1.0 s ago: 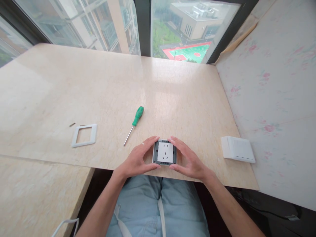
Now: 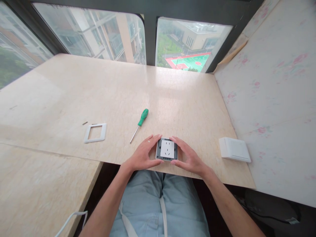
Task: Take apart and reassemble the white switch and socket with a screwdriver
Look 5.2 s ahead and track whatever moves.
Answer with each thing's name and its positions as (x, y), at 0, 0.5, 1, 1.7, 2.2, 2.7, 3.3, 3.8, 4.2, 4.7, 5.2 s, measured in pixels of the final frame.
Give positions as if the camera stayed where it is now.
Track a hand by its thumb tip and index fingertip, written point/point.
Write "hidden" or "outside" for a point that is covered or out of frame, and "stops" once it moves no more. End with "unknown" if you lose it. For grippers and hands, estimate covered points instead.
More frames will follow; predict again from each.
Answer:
left hand: (164, 161)/(163, 135) (164, 161)/(163, 135) (163, 161)/(162, 136) (164, 162)/(162, 136) (164, 163)/(162, 135) (165, 164)/(162, 136) (164, 166)/(161, 137) (163, 162)/(160, 139) (163, 162)/(159, 133) (163, 163)/(157, 133) (80, 129)/(81, 124)
right hand: (171, 162)/(171, 138) (171, 163)/(171, 138) (172, 163)/(174, 137) (172, 160)/(173, 138) (172, 160)/(172, 138) (172, 161)/(172, 138) (177, 147)/(175, 136) (139, 129)/(137, 122) (177, 144)/(176, 133) (173, 158)/(176, 138) (172, 157)/(176, 137)

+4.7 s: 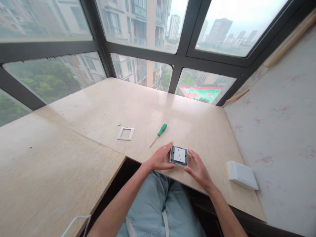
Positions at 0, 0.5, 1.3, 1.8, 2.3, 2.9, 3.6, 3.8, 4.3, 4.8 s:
small metal screw: (119, 125) (120, 124) (120, 123) (153, 135) (169, 147) (175, 150) hidden hidden hidden hidden
left hand: (175, 168)/(174, 143) (122, 127)/(122, 124) (119, 126)/(119, 127) (152, 136)/(152, 137) (169, 142)/(171, 145) (174, 148)/(177, 148) (174, 150)/(178, 150) (174, 151)/(179, 151) (174, 152)/(178, 149) (177, 164)/(179, 143)

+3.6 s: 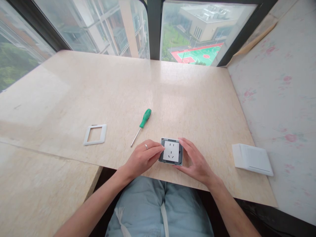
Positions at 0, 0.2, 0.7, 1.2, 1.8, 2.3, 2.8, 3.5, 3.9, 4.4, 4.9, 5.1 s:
green-handled screwdriver: (142, 126) (142, 126) (142, 126) (142, 126) (142, 126) (142, 126) (141, 125) (160, 138) (165, 147) (166, 148) (159, 157) (151, 159)
left hand: (160, 151)/(166, 150) (161, 152)/(167, 151) (161, 154)/(166, 148) (167, 168)/(168, 138) stops
right hand: (175, 163)/(179, 140) (175, 164)/(180, 139) (175, 164)/(179, 139) (175, 164)/(179, 139) (178, 165)/(181, 138) (156, 110)/(158, 115) (140, 115)/(143, 117) (175, 133)/(177, 116) (179, 145)/(178, 128) (178, 145)/(177, 131) (172, 160)/(159, 143) (165, 163)/(146, 144)

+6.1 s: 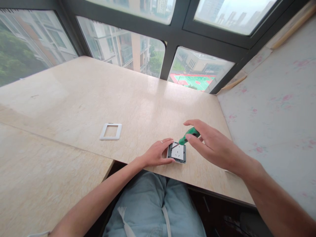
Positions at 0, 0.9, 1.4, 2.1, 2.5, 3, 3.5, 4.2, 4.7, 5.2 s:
right hand: (188, 135)/(184, 127) (188, 134)/(187, 131) (184, 138)/(185, 126) (184, 131)/(188, 129) (185, 134)/(180, 128) (191, 140)/(182, 129) (180, 133)/(183, 126) (181, 131)/(189, 136) (185, 143)/(180, 134) (180, 135)/(189, 136)

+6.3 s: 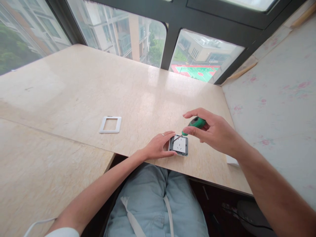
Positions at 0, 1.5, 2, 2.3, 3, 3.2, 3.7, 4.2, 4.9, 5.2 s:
green-handled screwdriver: (186, 132) hidden (178, 115) (181, 116) (195, 130) (196, 131) (197, 130) (197, 131) (192, 131) (192, 131)
small metal screw: (110, 116) (110, 116) (110, 116) (110, 116) (110, 116) (110, 116) (109, 116) (107, 115) (106, 116) (119, 110)
left hand: (177, 155)/(178, 134) (176, 155)/(178, 134) (177, 155)/(176, 133) (174, 148)/(174, 133) (106, 112)/(109, 113) (107, 115)/(109, 118) (107, 116)/(105, 119) (106, 115)/(107, 117) (104, 118)/(102, 118) (118, 113)/(116, 114)

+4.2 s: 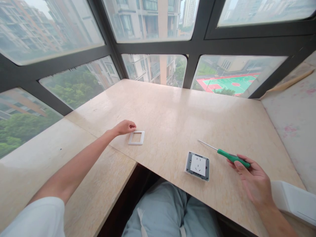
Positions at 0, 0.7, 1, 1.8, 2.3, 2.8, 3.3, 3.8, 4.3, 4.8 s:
small metal screw: (135, 128) (135, 129) (144, 125) (213, 166) hidden hidden hidden hidden hidden hidden
left hand: (135, 129)/(135, 130) (133, 130)/(132, 131) (143, 128)/(142, 128) (208, 163)/(210, 167) (211, 164)/(210, 169) (211, 165)/(212, 167) (209, 166)/(208, 168) (209, 167)/(204, 168) (207, 166)/(203, 170) (206, 166)/(204, 167)
right hand: (237, 161)/(238, 156) (226, 162)/(229, 158) stops

